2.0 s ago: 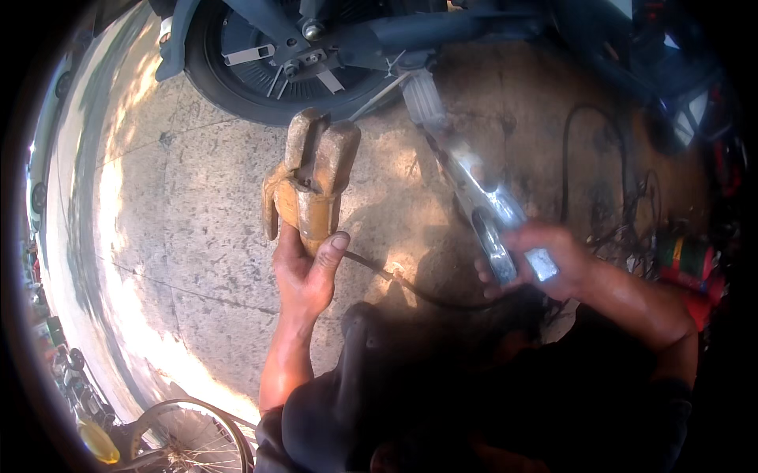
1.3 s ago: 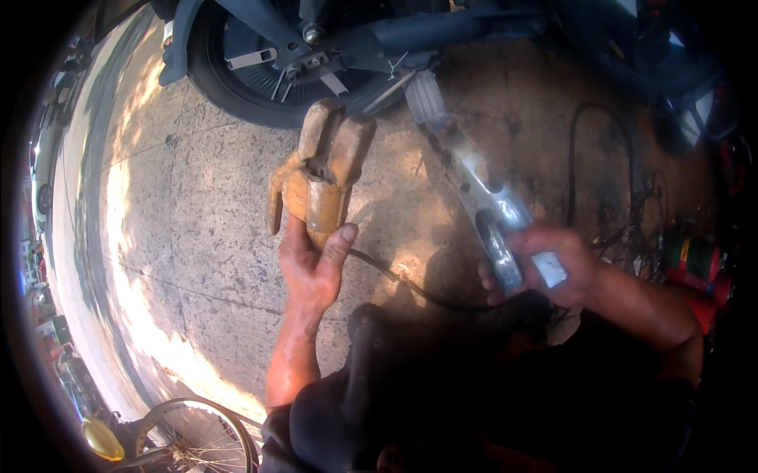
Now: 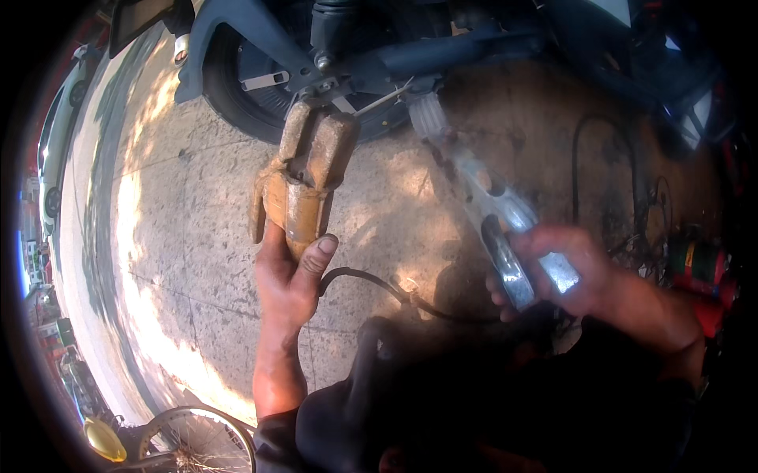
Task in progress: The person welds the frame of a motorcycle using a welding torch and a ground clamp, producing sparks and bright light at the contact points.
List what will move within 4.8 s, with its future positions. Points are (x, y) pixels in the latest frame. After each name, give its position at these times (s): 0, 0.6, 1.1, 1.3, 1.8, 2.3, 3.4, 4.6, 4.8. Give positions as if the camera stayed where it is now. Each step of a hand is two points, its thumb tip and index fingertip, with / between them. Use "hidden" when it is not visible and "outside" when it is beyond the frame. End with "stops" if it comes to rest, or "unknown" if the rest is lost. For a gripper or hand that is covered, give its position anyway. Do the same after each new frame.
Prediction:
yellow welding electrode holder with rod: (303, 183) (311, 173) (308, 172) (306, 169) (299, 174) (316, 170) (312, 176) stops
left hand: (330, 233)/(305, 196) (338, 228)/(316, 194) (335, 229)/(311, 190) (338, 227)/(315, 190) (324, 226)/(305, 197) (334, 221)/(316, 192) (332, 226)/(319, 202) stops
right hand: (524, 234)/(491, 253) (522, 240)/(488, 255) (519, 242)/(487, 257) (515, 237)/(495, 261) (516, 247)/(488, 257) stops

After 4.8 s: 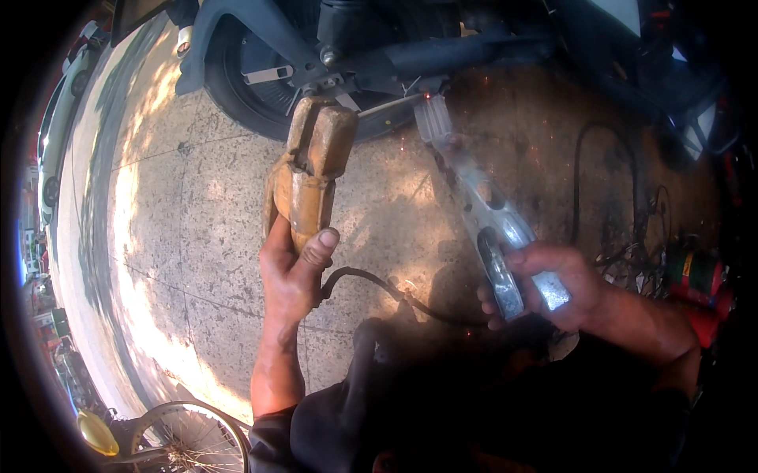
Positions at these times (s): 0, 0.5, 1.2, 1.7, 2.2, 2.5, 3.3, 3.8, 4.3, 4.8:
yellow welding electrode holder with rod: (310, 173) (314, 166) (318, 165) (306, 167) (305, 171) (307, 168) (262, 174) (268, 192) (310, 178) (314, 174)
left hand: (329, 225)/(318, 203) (333, 221)/(317, 195) (336, 221)/(307, 177) (331, 226)/(309, 190) (328, 225)/(308, 190) (330, 226)/(308, 187) (289, 228)/(286, 212) (291, 243)/(288, 229) (330, 229)/(311, 193) (333, 225)/(315, 192)
right hand: (516, 256)/(484, 262) (516, 252)/(486, 271) (513, 251)/(487, 269) (513, 252)/(482, 274) (516, 260)/(482, 261) (517, 260)/(481, 258) (515, 257)/(490, 267) (508, 272)/(482, 267) (512, 265)/(485, 279) (514, 270)/(484, 267)

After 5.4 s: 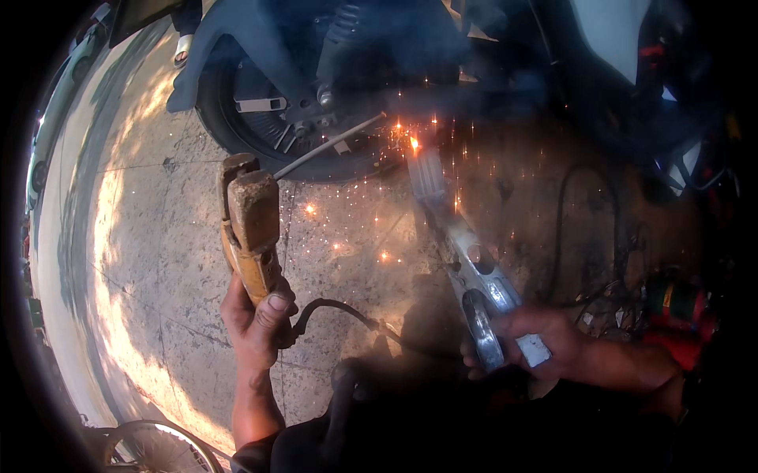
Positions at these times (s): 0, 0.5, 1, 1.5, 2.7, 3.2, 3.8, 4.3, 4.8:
yellow welding electrode holder with rod: (251, 234) (286, 230) (306, 222) (298, 217) (312, 214) (293, 215) (312, 212) (309, 212) (252, 220)
left hand: (276, 290)/(272, 267) (308, 287)/(290, 249) (323, 277)/(302, 235) (318, 276)/(301, 239) (327, 270)/(308, 232) (312, 271)/(299, 248) (331, 269)/(312, 233) (327, 263)/(312, 236) (285, 276)/(283, 255)

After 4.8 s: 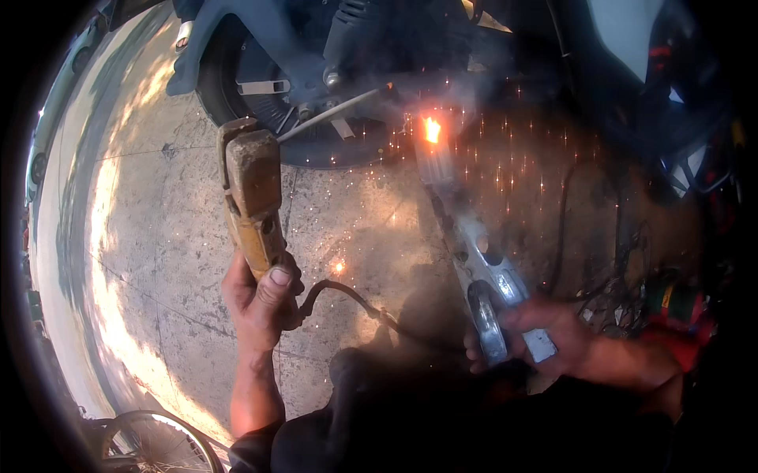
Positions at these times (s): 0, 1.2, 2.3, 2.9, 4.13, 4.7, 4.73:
yellow welding electrode holder with rod: (253, 203) (296, 209) (307, 202) (293, 208) (311, 204) stops
left hand: (287, 262)/(284, 240) (315, 262)/(302, 229) (322, 256)/(314, 230) (308, 258)/(300, 245) (330, 254)/(311, 220) stops
right hand: (506, 314)/(477, 309) (504, 318)/(473, 324) (506, 316)/(474, 324) (507, 321)/(475, 314) (509, 315)/(475, 310) (507, 316)/(487, 326) (508, 316)/(484, 323)

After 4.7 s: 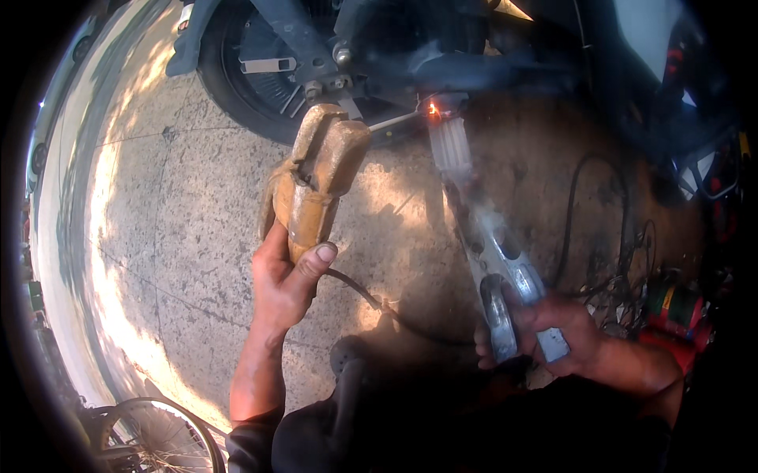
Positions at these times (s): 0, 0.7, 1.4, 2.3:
yellow welding electrode holder with rod: (313, 186) (333, 186) (314, 183) (321, 179)
left hand: (331, 244)/(312, 204) (351, 240)/(326, 197) (330, 238)/(316, 220) (338, 237)/(320, 200)
right hand: (519, 312)/(493, 317) (546, 302)/(497, 294) (520, 312)/(486, 304) (522, 311)/(503, 329)

